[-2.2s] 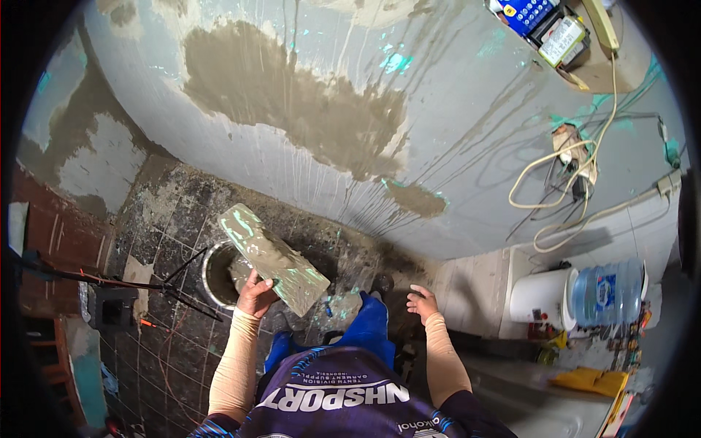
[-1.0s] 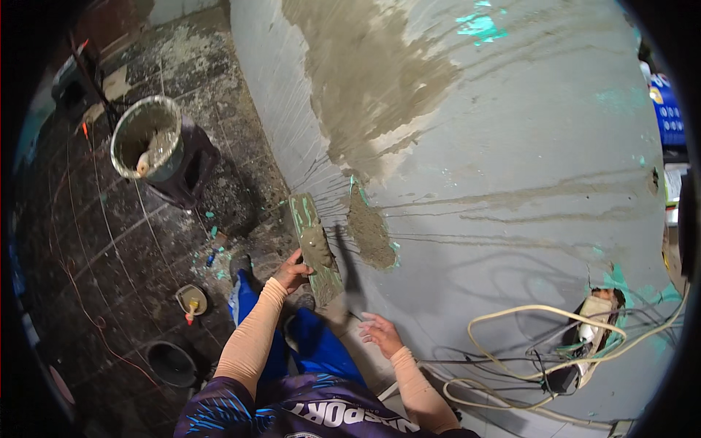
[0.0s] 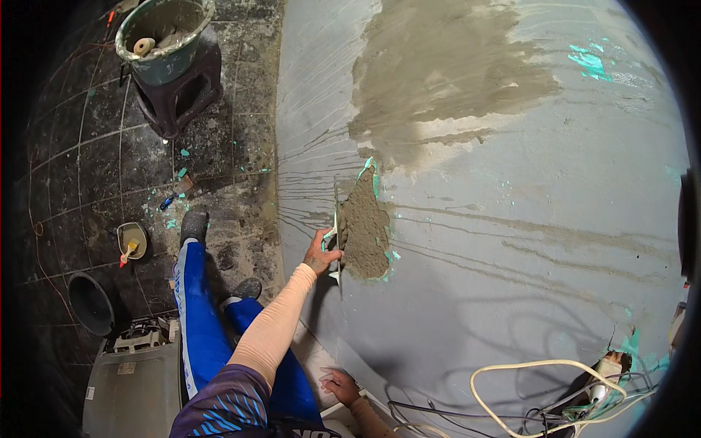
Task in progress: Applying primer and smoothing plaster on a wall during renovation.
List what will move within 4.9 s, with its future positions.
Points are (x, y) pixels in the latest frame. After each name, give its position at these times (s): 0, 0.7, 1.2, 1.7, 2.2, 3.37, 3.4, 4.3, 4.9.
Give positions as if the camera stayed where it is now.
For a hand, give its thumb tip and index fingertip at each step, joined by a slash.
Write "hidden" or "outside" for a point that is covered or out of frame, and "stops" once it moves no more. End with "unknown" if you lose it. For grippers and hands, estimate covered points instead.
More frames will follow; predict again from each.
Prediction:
rectangular green plastering float: (337, 234) (351, 234) (357, 244) (365, 210) (338, 217) (383, 225) (370, 229) (321, 220) (336, 213)
left hand: (340, 252)/(330, 232) (342, 235)/(339, 235) (343, 244)/(350, 244) (358, 211)/(353, 210) (333, 221)/(335, 221) (363, 235)/(361, 221) (355, 235)/(353, 222) (315, 224)/(314, 221) (330, 217)/(330, 217)
right hand: (323, 383)/(320, 371) (327, 384)/(323, 371) (329, 378)/(326, 365) (333, 383)/(329, 370) (337, 378)/(332, 364) (332, 389)/(326, 378) (334, 388)/(328, 377) (335, 384)/(329, 372) (343, 386)/(337, 374)

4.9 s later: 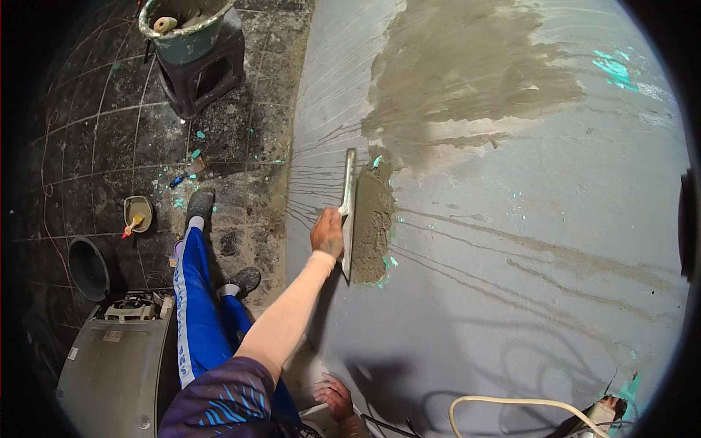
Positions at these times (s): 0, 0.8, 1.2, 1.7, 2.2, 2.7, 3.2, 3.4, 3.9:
rectangular green plastering float: (348, 214) (370, 214) (347, 249) (412, 288) (400, 257) (384, 236) (332, 252) (357, 250) (345, 243)
left hand: (341, 217)/(342, 217) (360, 212)/(357, 213) (339, 254)/(339, 248) (391, 298)/(389, 285) (380, 265)/(374, 258) (371, 246)/(367, 239) (323, 255)/(322, 252) (343, 255)/(341, 250) (337, 248)/(335, 244)

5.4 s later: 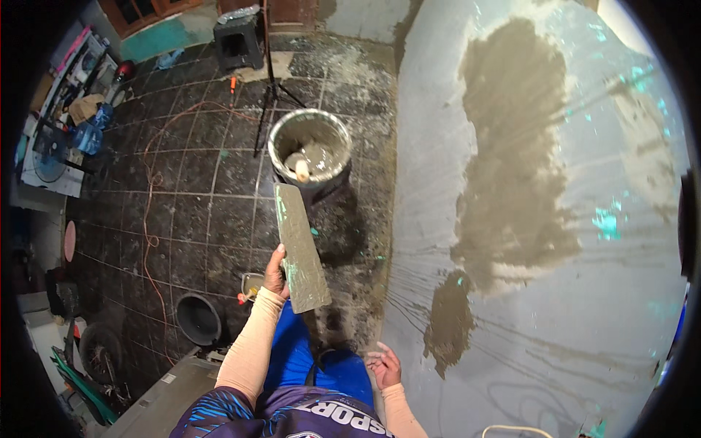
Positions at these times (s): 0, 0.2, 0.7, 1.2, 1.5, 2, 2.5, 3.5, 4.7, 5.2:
rectangular green plastering float: (301, 250) (262, 213) (234, 191) (260, 158) (267, 161) (266, 158) (266, 156) (285, 114) (265, 104) (274, 112)
pointed trowel with wooden handle: (300, 165) (300, 165) (310, 156) (329, 140) (328, 144) (320, 152) (307, 166) (316, 141) (320, 149) (311, 128)
left hand: (282, 246)/(298, 242) (239, 210)/(257, 208) (212, 185)/(231, 183) (244, 150)/(260, 156) (251, 153)/(266, 160) (251, 150)/(266, 159) (253, 148)/(267, 155) (269, 89)/(295, 101) (252, 83)/(281, 93) (259, 88)/(285, 100)
right hand: (383, 355)/(378, 344) (355, 291)/(352, 284) (295, 173)/(306, 172) (339, 157)/(341, 153) (332, 161)/(336, 158) (324, 172)/(326, 170) (326, 185)/(320, 176) (315, 201)/(326, 174) (296, 205)/(316, 191) (288, 178)/(302, 168)

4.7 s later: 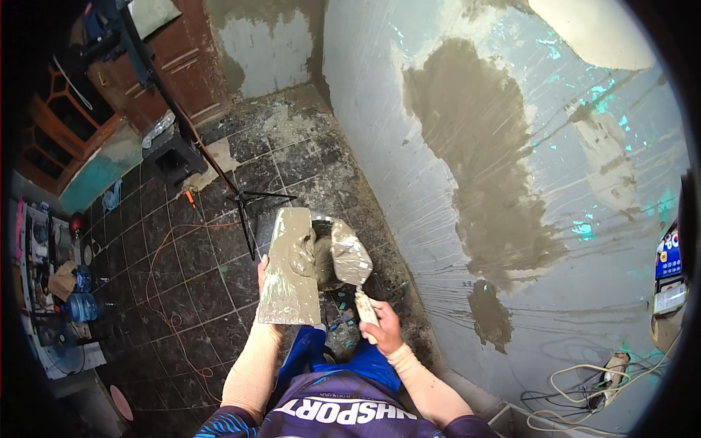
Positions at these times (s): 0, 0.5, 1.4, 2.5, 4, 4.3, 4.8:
rectangular green plastering float: (290, 268) (299, 267) (301, 266) (300, 249) (271, 289) (271, 293) (286, 280)
pointed trowel with wooden handle: (355, 276) (345, 273) (349, 267) (353, 275) (327, 268) (327, 267) (346, 268)
left hand: (266, 256)/(293, 247) (273, 254)/(298, 249) (278, 251)/(304, 247) (275, 235)/(304, 224) (259, 297)/(267, 291) (262, 300)/(269, 292) (272, 286)/(280, 278)
right hand: (363, 326)/(367, 305) (353, 319)/(354, 302) (355, 318)/(358, 296) (380, 320)/(376, 305) (338, 276)/(343, 271) (346, 274)/(345, 271) (385, 299)/(377, 287)

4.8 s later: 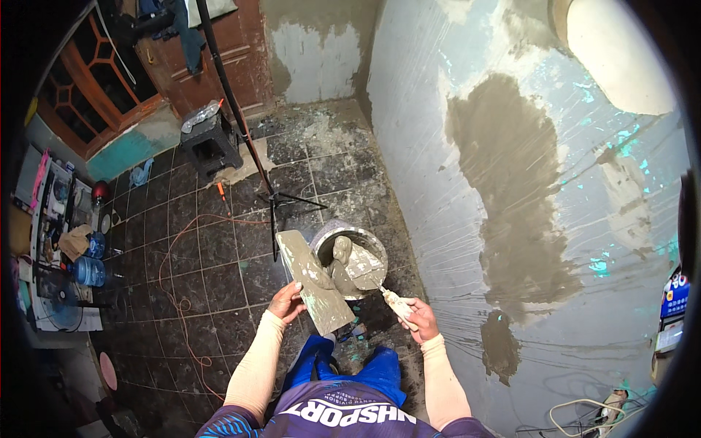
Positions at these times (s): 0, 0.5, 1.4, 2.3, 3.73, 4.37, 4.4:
rectangular green plastering float: (313, 283) (337, 239) (324, 229) (391, 293) (473, 358) (477, 355) (478, 355)
pointed trowel with wooden handle: (375, 279) (397, 285) (416, 288) hidden (372, 291) stops
left hand: (299, 285)/(307, 280) (311, 232)/(328, 227) (294, 222)/(318, 214) (375, 305)/(384, 287) (465, 364)/(469, 357) (471, 357)/(472, 355) (473, 357)/(473, 355)
right hand: (408, 314)/(402, 302) (434, 334)/(434, 312) (441, 327)/(439, 306) (445, 365)/(448, 354) outside/(474, 434) stops

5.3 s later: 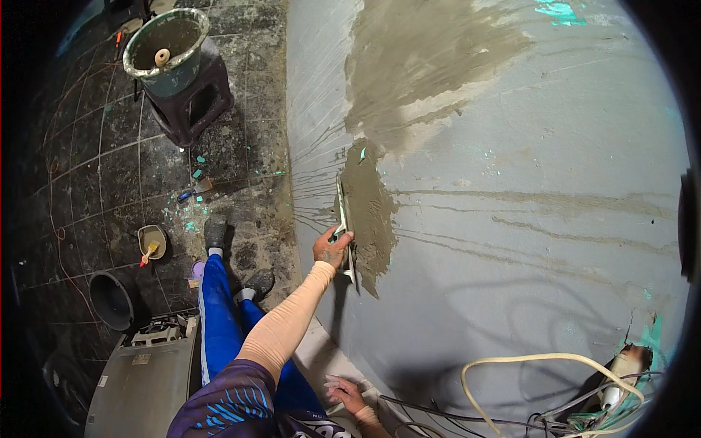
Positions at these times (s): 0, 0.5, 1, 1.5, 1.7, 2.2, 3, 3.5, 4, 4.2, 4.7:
rectangular green plastering float: (346, 233) (379, 242) (332, 235) (359, 242) (381, 242) (330, 194) (378, 170) (372, 181) (326, 207) (345, 209) (337, 223)
left hand: (350, 234)/(340, 228) (385, 263)/(369, 245) (337, 249)/(327, 235) (364, 254)/(349, 243) (387, 263)/(370, 245) (337, 202)/(323, 194) (385, 203)/(365, 177) (379, 195)/(361, 179) (335, 214)/(317, 205) (354, 218)/(337, 210) (351, 240)/(330, 226)
right hand: (331, 390)/(328, 376) (334, 388)/(331, 375) (341, 389)/(336, 377) (343, 392)/(339, 381) (337, 387)/(333, 376) (340, 388)/(335, 376) (343, 383)/(338, 369) (339, 389)/(335, 376) (341, 385)/(336, 373) (339, 391)/(337, 378) (350, 387)/(344, 375)

